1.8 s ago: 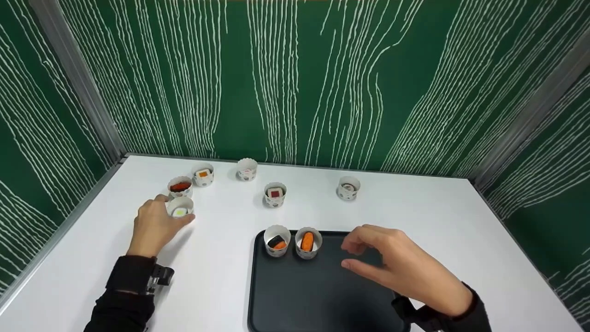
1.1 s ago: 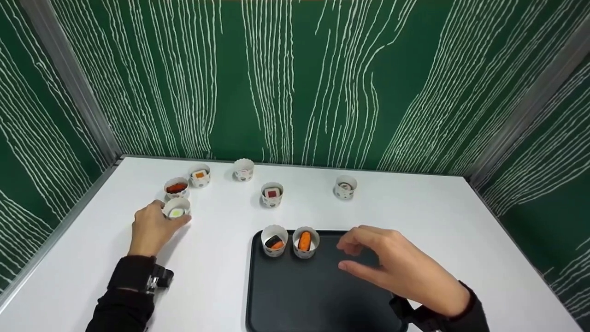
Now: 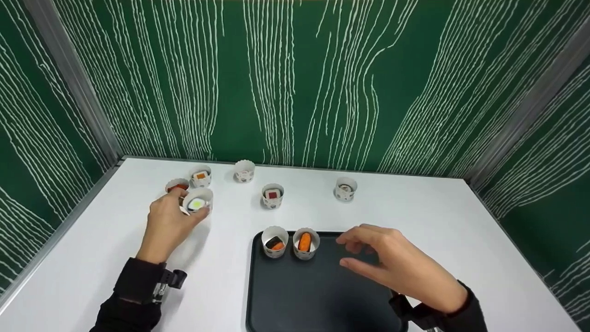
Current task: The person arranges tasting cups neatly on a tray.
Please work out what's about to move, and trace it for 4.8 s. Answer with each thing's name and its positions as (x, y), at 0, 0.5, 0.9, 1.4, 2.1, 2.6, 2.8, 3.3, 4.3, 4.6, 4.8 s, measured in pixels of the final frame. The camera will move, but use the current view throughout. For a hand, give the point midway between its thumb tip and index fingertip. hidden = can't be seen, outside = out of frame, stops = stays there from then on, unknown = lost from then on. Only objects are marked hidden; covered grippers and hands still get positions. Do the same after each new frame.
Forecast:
paper cup with green-centered sushi roll: (198, 202) (229, 204) (264, 216) (306, 239) (321, 254) (330, 251) (332, 252) (338, 257) (342, 244) stops
left hand: (210, 201) (242, 207) (276, 219) (317, 241) (331, 254) (328, 250) (329, 252) (333, 262) (294, 223) (285, 216) (282, 212)
right hand: (349, 254) (349, 248) (347, 244) (345, 245) (342, 250) (342, 249) (340, 249) (340, 258) (347, 242) stops

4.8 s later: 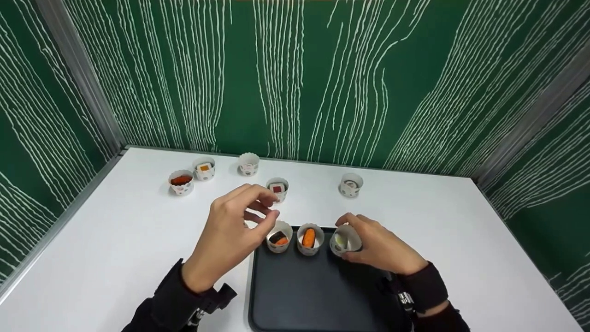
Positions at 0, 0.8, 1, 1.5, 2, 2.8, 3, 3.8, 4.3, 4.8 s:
left hand: (288, 207) (281, 201) (281, 201) (292, 209) (285, 205) (226, 176) (209, 172) (189, 179) stops

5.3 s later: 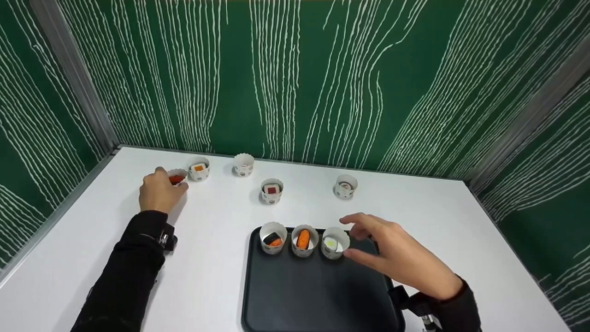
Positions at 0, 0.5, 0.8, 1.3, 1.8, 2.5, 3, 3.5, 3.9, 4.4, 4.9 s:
paper cup with red roe sushi: (177, 179) (182, 177) (193, 176) (220, 181) (257, 196) (299, 227) (310, 242) (316, 245) (319, 249) (324, 247) (331, 247)
left hand: (187, 178) (193, 175) (203, 174) (235, 180) (272, 195) (315, 225) (326, 240) (331, 244) stops
right hand: (352, 237) (353, 235) (354, 235) (355, 234) (357, 232) (355, 232) (350, 237) (340, 245) stops

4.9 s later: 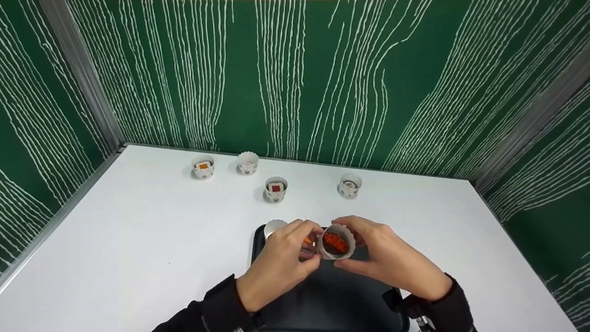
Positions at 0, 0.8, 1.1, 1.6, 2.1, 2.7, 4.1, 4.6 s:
paper cup with red roe sushi: (336, 243) (344, 246) (345, 246) (366, 237) (381, 232) (373, 239) (368, 242) (368, 242)
left hand: (333, 244) (341, 251) (338, 249) (326, 235) (313, 220) (298, 204) (274, 183) (238, 161)
right hand: (343, 244) (344, 244) (347, 243) (367, 235) (385, 232) (376, 239) (373, 235) (379, 226)

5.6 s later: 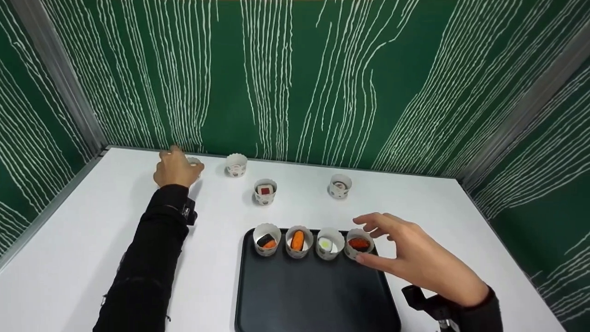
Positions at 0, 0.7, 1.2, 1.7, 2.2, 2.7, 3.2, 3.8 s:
paper cup with orange-centered sushi roll: (193, 165) (192, 166) (193, 168) (196, 168) (198, 168) (205, 169) (216, 174) (242, 197)
left hand: (200, 155) (203, 166) (204, 166) (207, 166) (210, 164) (218, 165) (232, 171) (259, 197)

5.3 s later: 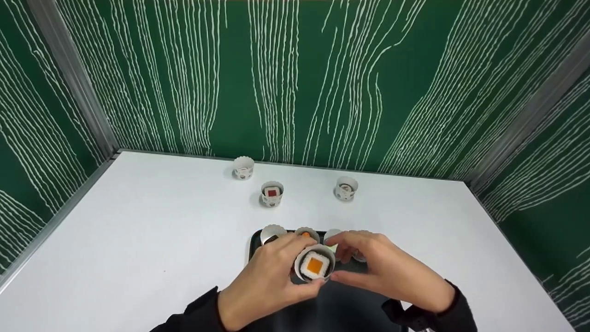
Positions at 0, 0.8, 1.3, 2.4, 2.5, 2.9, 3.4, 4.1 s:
paper cup with orange-centered sushi roll: (314, 265) (320, 261) (322, 261) (328, 268) (326, 269) (312, 279) (288, 285) (272, 289)
left hand: (332, 263) (329, 259) (323, 259) (322, 263) (319, 260) (297, 236) (287, 225) (286, 223)
right hand: (337, 259) (333, 263) (332, 264) (330, 270) (329, 272) (316, 279) (294, 287) (280, 290)

